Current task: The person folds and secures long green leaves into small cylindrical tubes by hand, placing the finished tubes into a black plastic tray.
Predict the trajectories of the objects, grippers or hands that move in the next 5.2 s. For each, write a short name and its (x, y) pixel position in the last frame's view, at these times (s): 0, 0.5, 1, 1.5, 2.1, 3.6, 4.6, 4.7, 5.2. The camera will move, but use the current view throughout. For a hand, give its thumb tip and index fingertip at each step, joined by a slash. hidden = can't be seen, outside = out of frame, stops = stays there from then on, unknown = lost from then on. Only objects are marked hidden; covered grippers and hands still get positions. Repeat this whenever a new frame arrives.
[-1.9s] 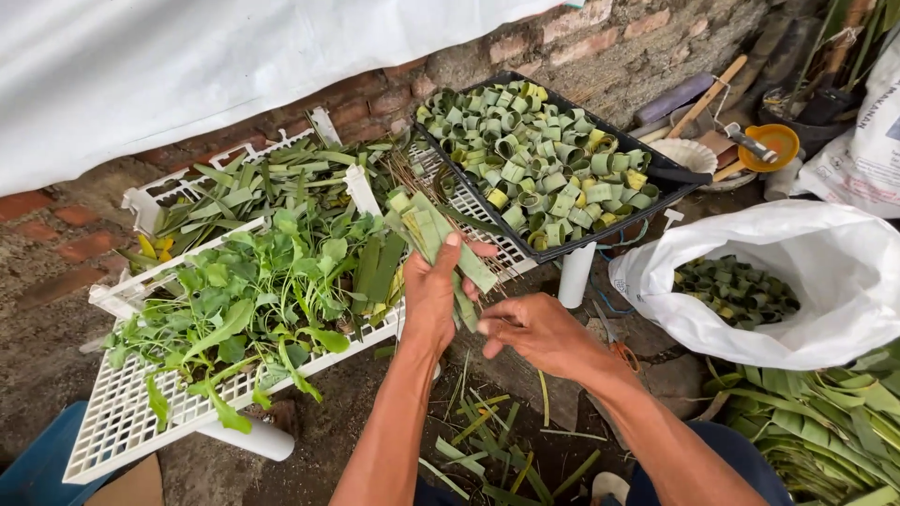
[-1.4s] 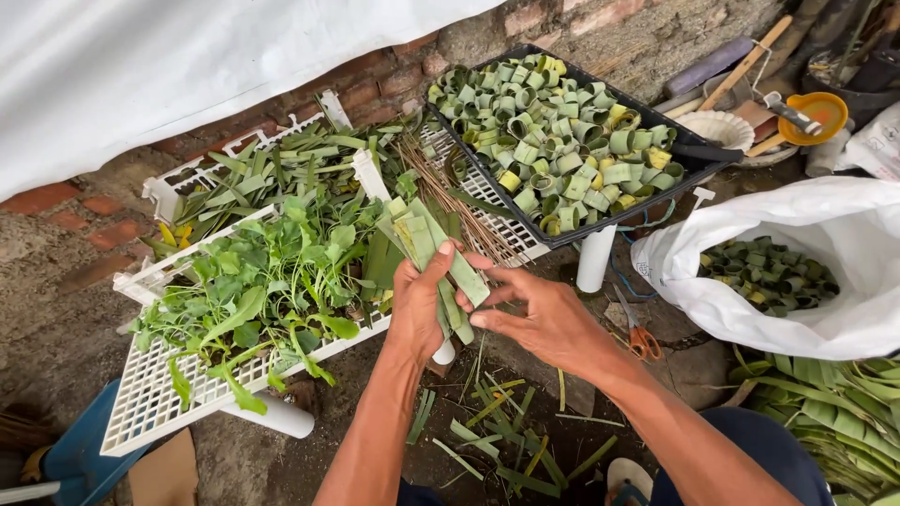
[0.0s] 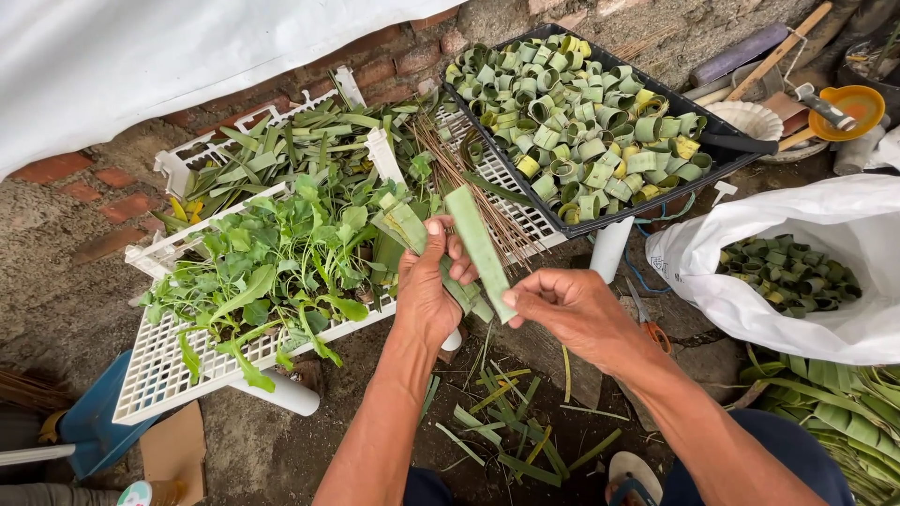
bunch of green leaf strips: (426, 250) (448, 250) (453, 250) (450, 253) (497, 263) (453, 253) (472, 264) (470, 264) (463, 262)
green leaf strip: hidden hidden hidden hidden (517, 304) (514, 265) (522, 278) (522, 278) (519, 289)
left hand: (436, 221)/(453, 222) (465, 222)/(479, 230) (472, 222)/(475, 231) (473, 225)/(482, 236) (543, 281)/(531, 314) (508, 270)/(505, 244) (523, 289)/(521, 280) (523, 289)/(519, 282) (511, 291)/(511, 282)
right hand: (514, 300)/(507, 311) (505, 319)/(506, 329) (501, 356)/(489, 332) (508, 359)/(493, 327) (550, 264)/(541, 257) (519, 276)/(525, 250) (537, 281)/(529, 264) (535, 278)/(530, 267) (542, 263)/(518, 280)

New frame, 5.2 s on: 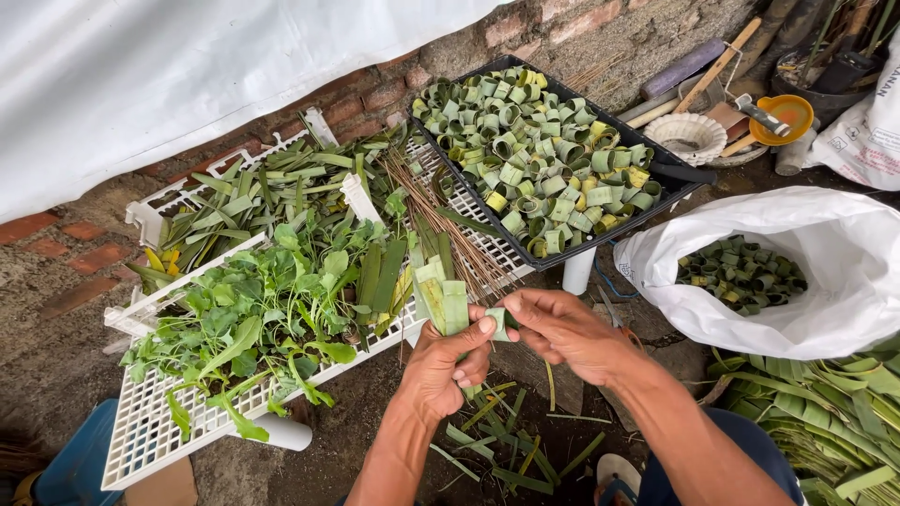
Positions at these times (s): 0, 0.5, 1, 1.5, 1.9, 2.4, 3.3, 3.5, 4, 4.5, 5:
bunch of green leaf strips: (443, 302) (431, 297) (429, 299) (433, 302) (432, 303) (437, 304) (448, 308) (446, 307) (433, 306) (447, 313) (468, 319)
green leaf strip: (496, 323) (489, 304) (479, 297) (482, 298) (481, 297) (484, 299) (498, 305) (496, 307) (473, 298) (481, 299) (487, 298)
thin brown stick: hidden hidden hidden hidden hidden (504, 290) (517, 294) (518, 290) (503, 298) (492, 314) (498, 309)
left hand: (490, 326)/(489, 318) (487, 311)/(483, 297) (479, 306)/(468, 286) (484, 307)/(475, 291) (483, 307)/(472, 289) (485, 308)/(474, 289) (498, 316)/(490, 296) (496, 317)/(486, 297) (476, 310)/(467, 291) (482, 312)/(481, 300) (483, 322)/(484, 309)
right hand: (516, 299)/(496, 313) (523, 299)/(500, 279) (524, 308)/(506, 277) (526, 305)/(506, 270) (514, 308)/(502, 268) (527, 293)/(508, 274) (554, 258)/(549, 243) (548, 261)/(546, 245) (526, 293)/(529, 277) (505, 328)/(490, 307) (506, 320)/(496, 304)

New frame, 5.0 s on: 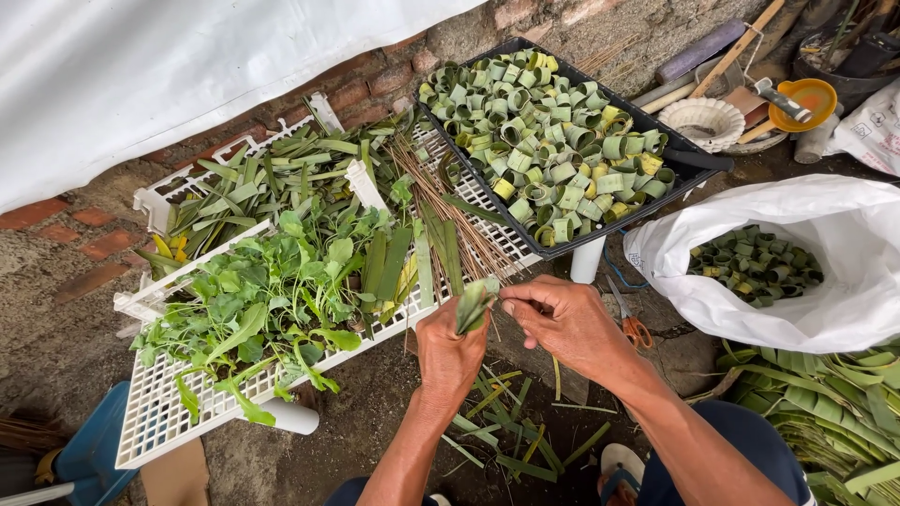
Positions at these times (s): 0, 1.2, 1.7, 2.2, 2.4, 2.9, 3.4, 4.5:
bunch of green leaf strips: (471, 308) (438, 292) (438, 290) (453, 288) (460, 247) (524, 119) (522, 239) (478, 279)
green leaf strip: (491, 287) (490, 303) (492, 303) (501, 295) (515, 257) hidden hidden hidden
green leaf strip: hidden hidden hidden hidden hidden hidden (567, 256) (536, 292)
left hand: (486, 310)/(488, 298) (485, 313)/(497, 298) (487, 314)/(498, 300) (495, 311)/(500, 299) (512, 266)/(506, 261) (555, 148)/(549, 153) (578, 277)/(575, 265) (547, 296)/(534, 297)
right hand: (509, 309)/(500, 293) (514, 302)/(494, 301) (513, 309)/(497, 306) (525, 312)/(513, 302) (590, 273)/(576, 266) (675, 238)/(655, 232) (637, 266)/(651, 230) (566, 324)/(551, 315)

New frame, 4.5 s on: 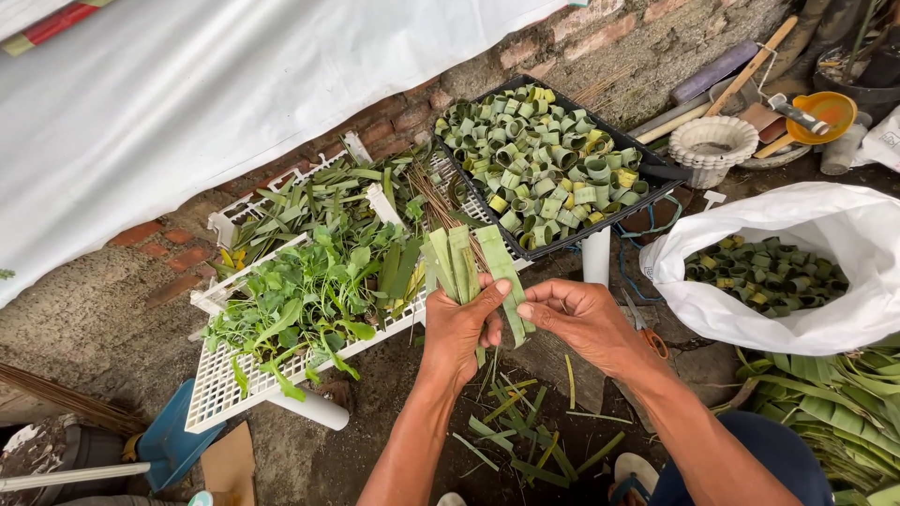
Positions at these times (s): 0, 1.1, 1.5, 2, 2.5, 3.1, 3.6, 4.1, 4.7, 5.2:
bunch of green leaf strips: (454, 270) (491, 308) (454, 300) (469, 306) (481, 315) (444, 304) (449, 309) (454, 312) (464, 309) (448, 313)
green leaf strip: (503, 281) (526, 347) (510, 332) (525, 343) (531, 332) (506, 309) (510, 316) (515, 326) (511, 324) (497, 331)
left hand: (508, 283)/(501, 285) (525, 340)/(522, 338) (506, 315)/(491, 323) (519, 322)/(511, 338) (530, 343)/(523, 341) (489, 318)/(481, 290) (493, 324)/(496, 304) (488, 319)/(509, 312) (512, 329)/(510, 332) (498, 333)/(497, 330)
right hand: (530, 308)/(520, 303) (549, 317)/(529, 278) (531, 300)/(526, 276) (540, 289)/(529, 278) (551, 283)/(535, 271) (514, 306)/(508, 295) (513, 318)/(508, 307) (515, 319)/(513, 310) (523, 316)/(513, 313) (519, 325)/(502, 319)

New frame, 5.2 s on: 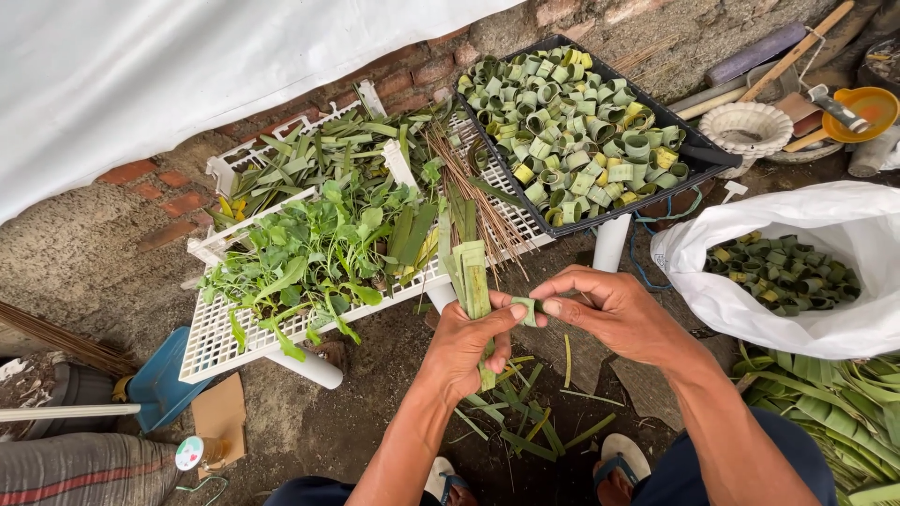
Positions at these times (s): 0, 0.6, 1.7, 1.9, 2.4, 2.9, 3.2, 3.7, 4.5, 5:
bunch of green leaf strips: (471, 287) (447, 280) (500, 290) (496, 282) (515, 267) (535, 263) (522, 264) (480, 261) (494, 131) (438, 271)
green leaf strip: (523, 311) (504, 296) (538, 283) (546, 285) (575, 286) (592, 286) (578, 280) (528, 269) hidden hidden
left hand: (523, 312)/(522, 309) (508, 298)/(505, 288) (535, 301)/(541, 290) (543, 297)/(548, 285) (568, 295)/(575, 284) (584, 295)/(590, 285) (576, 293)/(584, 291) (529, 282)/(533, 274) (524, 135)/(533, 146) (455, 266)/(467, 245)
right hand: (549, 307)/(531, 298) (549, 300)/(529, 276) (553, 304)/(548, 287) (570, 304)/(556, 286) (602, 296)/(588, 282) (617, 292)/(598, 283) (596, 288)/(582, 282) (575, 276)/(565, 265) (667, 227)/(658, 218) (534, 274)/(536, 251)

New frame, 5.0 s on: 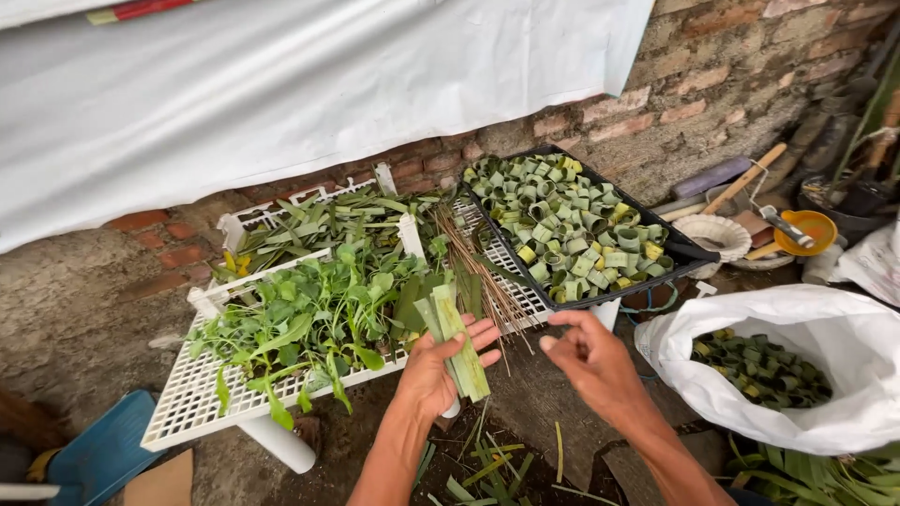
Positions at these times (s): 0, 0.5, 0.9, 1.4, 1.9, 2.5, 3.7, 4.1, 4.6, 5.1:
bunch of green leaf strips: (450, 337) (442, 321) (457, 350) (455, 352) (455, 353) (434, 355) (452, 361) (433, 354) (447, 361) (482, 379)
green leaf strip: hidden (468, 337) (487, 379) (495, 379) (499, 374) (487, 367) (501, 373) (486, 361) (489, 357) (502, 359)
left hand: (469, 333)/(478, 314) (485, 324)/(484, 326) (498, 365)/(493, 359) (503, 374)/(492, 372) (505, 375)/(495, 374) (478, 367)/(474, 349) (506, 381)/(503, 374) (483, 366)/(486, 356) (486, 367)/(488, 354) (491, 373)/(502, 358)
right hand: (547, 344)/(547, 323) (514, 323)/(507, 297) (506, 344)/(499, 333) (519, 340)/(511, 326) (514, 335)/(510, 322) (505, 376)/(500, 373) (507, 371)/(510, 373) (517, 359)/(505, 354) (504, 379)/(496, 364) (509, 378)/(504, 377)

